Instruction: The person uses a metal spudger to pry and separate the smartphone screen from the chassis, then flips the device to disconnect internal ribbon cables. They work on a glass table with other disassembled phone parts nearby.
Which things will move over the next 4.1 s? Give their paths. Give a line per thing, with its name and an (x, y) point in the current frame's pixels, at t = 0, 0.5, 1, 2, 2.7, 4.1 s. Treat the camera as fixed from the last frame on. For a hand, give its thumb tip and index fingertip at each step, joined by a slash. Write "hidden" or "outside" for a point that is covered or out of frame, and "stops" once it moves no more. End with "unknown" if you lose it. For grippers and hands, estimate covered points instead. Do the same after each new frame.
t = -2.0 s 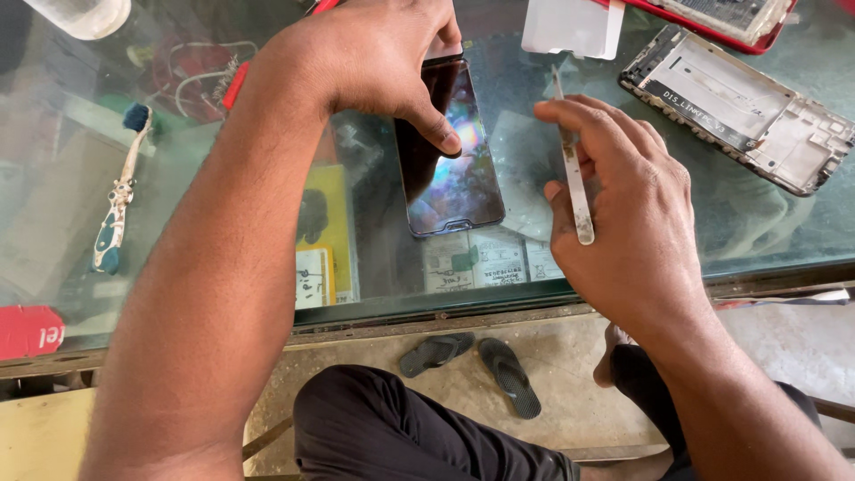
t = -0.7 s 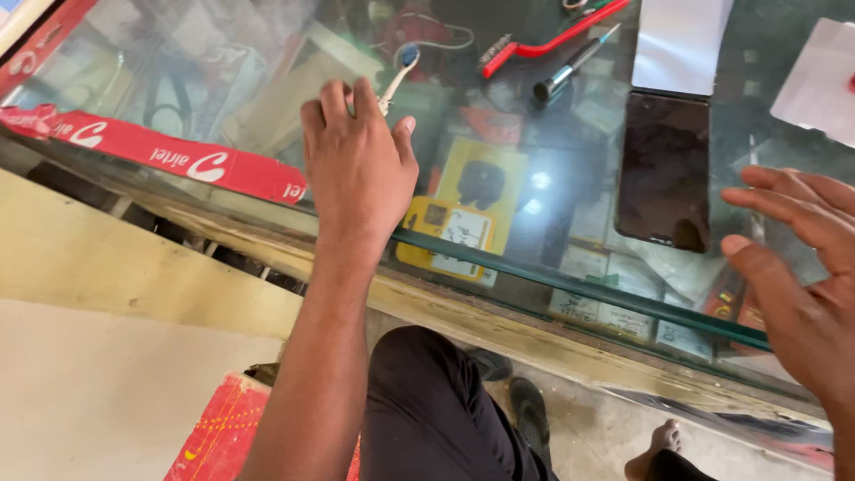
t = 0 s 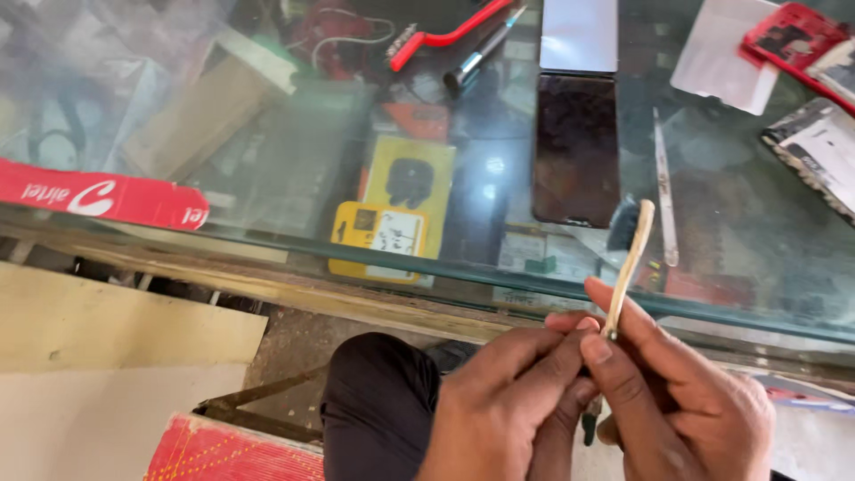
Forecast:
phone display panel with white backlight: (576, 144) (561, 162) (563, 171) (564, 169) (576, 163) (580, 146)
white and blue toothbrush: (613, 325) (685, 238) (675, 164) (683, 313) (609, 220) (627, 172)
left hand: (582, 373)/(598, 333) (575, 128)/(593, 89) (564, 149)/(577, 106) (567, 149)/(582, 105) (575, 146)/(586, 105) (603, 31)/(572, 75)
right hand: (600, 336)/(607, 282) (685, 273)/(687, 223) (671, 203)/(666, 187) (691, 332)/(666, 293) (587, 261)/(564, 234) (609, 201)/(595, 172)

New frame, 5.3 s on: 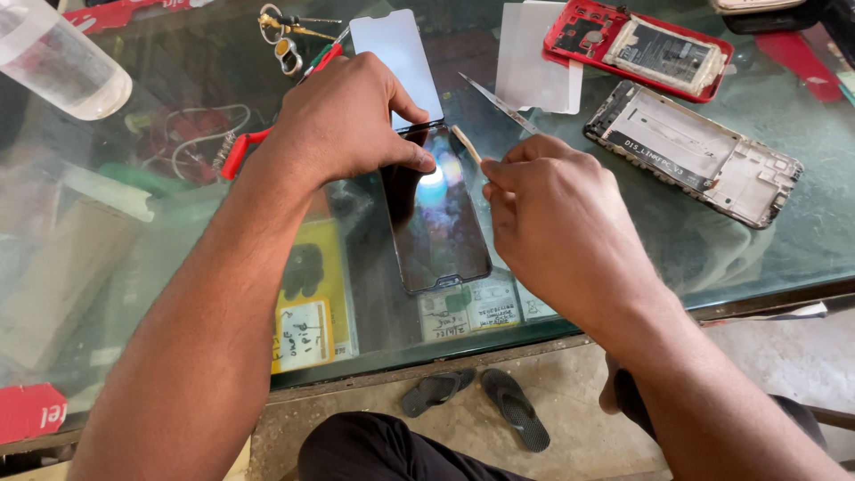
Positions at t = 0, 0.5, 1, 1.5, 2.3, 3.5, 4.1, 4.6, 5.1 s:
white and blue toothbrush: (481, 163) (485, 184) (486, 192) (525, 258) (497, 316) (464, 409) (521, 316) (799, 130) (804, 131)
right hand: (502, 192)/(491, 176) (507, 226)/(493, 204) (524, 257)/(513, 230) (544, 300)/(531, 272) (522, 359)/(509, 329) (494, 439)/(479, 415) (566, 355)/(557, 329) (782, 170)/(781, 151) (523, 256)/(558, 187)

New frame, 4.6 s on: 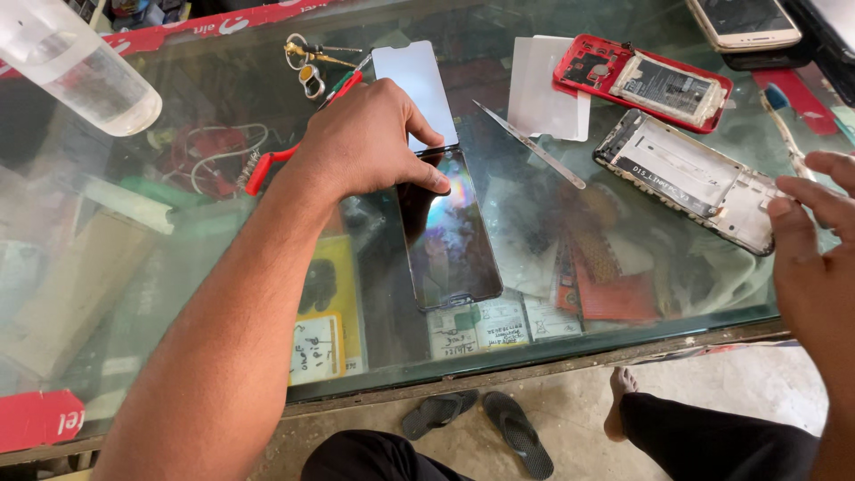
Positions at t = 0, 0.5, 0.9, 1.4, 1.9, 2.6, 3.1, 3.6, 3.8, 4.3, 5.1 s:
metal tweezers (spudger): (532, 146) (532, 146) (582, 303) (685, 281) (535, 78) (535, 87) (534, 86) (541, 48) (526, 54) (520, 88) (513, 182)
right hand: (784, 198)/(783, 181) (533, 276)/(568, 209) (595, 373)/(603, 325) (766, 241)/(735, 247) (553, 55)/(546, 73) (558, 56)/(547, 71) (557, 57)/(543, 73) (562, 44)/(540, 37) (534, 59)/(513, 54) (533, 84)/(505, 77) (493, 176)/(499, 149)

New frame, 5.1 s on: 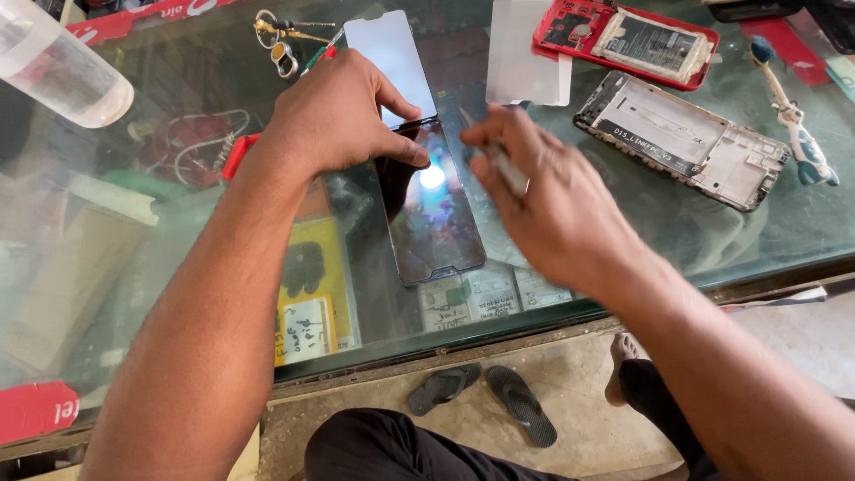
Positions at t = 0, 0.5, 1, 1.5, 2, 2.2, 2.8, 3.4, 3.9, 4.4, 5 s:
metal tweezers (spudger): (496, 154) (557, 283) (556, 295) (540, 296) (532, 296) (527, 296) (531, 293) (525, 292) (518, 287) (527, 271) (591, 286)
right hand: (472, 148)/(479, 120) (520, 268)/(510, 245) (528, 276)/(542, 269) (513, 286)/(526, 281) (507, 287)/(523, 277) (503, 287)/(520, 280) (507, 283)/(524, 276) (504, 286)/(517, 277) (505, 285)/(511, 271) (511, 269)/(516, 250) (570, 272)/(563, 268)

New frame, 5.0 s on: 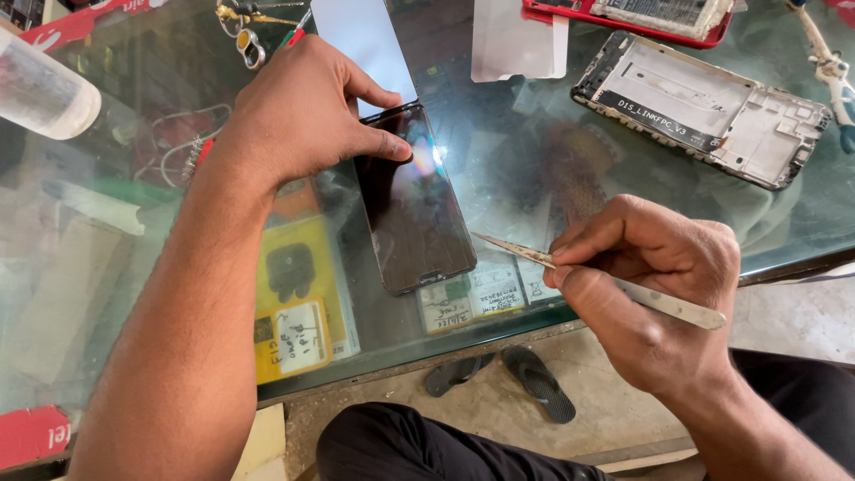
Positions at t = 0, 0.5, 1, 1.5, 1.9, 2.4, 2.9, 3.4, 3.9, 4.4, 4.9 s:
phone display panel with white backlight: (414, 199) (422, 196) (430, 191) (440, 186) (443, 184) (446, 184) (445, 185) (443, 187) (443, 187) (436, 190) (431, 185)
metal tweezers (spudger): (597, 279) (634, 296) (627, 290) (592, 327) (588, 336) (570, 339) (565, 341) (540, 356) (545, 353) (572, 323) (554, 125)
left hand: (398, 157)/(389, 99) (404, 158)/(395, 99) (408, 154)/(398, 95) (413, 157)/(407, 105) (418, 182)/(396, 135) (428, 183)/(398, 139) (424, 184)/(399, 139) (422, 185)/(402, 137) (418, 185)/(397, 136) (417, 135)/(403, 69) (369, 34)/(336, 58)
right hand: (574, 265)/(565, 261) (612, 275)/(595, 269) (572, 261)/(573, 245) (531, 300)/(540, 287) (524, 302)/(533, 301) (512, 316)/(518, 306) (508, 321)/(511, 305) (488, 344)/(497, 336) (501, 334)/(499, 324) (522, 301)/(504, 275) (469, 124)/(489, 135)

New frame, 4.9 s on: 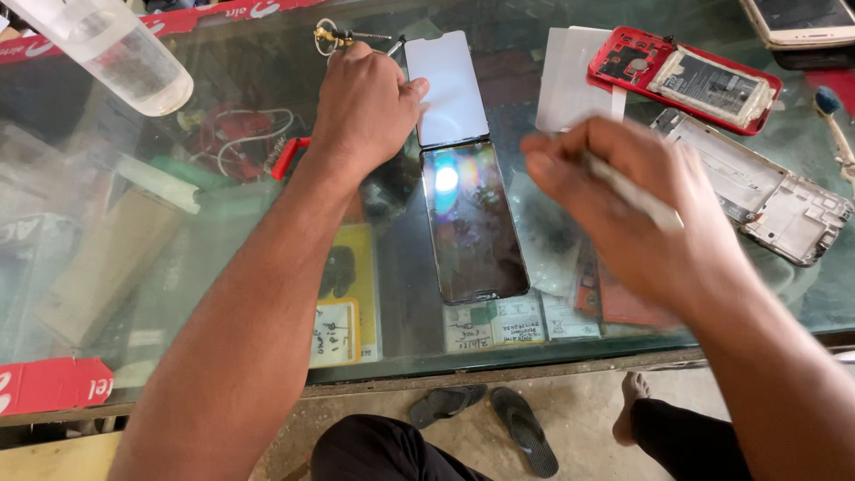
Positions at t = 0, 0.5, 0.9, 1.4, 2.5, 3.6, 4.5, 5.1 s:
phone display panel with white backlight: (473, 214) (473, 209) (493, 186) (488, 196) (490, 214) (473, 155) (476, 89) (477, 94)
metal tweezers (spudger): (612, 178) (529, 99) (576, 70) (580, 69) (562, 98) (543, 124) (574, 90) (573, 94)
left hand: (444, 73)/(409, 88) (455, 85)/(424, 70) (459, 94)/(459, 89) (466, 73)/(456, 93) (443, 183)/(459, 149) (435, 58)/(431, 61) (462, 125)/(452, 67) (457, 106)/(458, 73)
right hand: (536, 165)/(548, 177) (485, 149)/(514, 100) (507, 94)/(546, 72) (509, 76)/(556, 69) (525, 150)/(539, 130) (498, 170)/(523, 126) (515, 136)/(560, 102) (522, 141)/(562, 101)

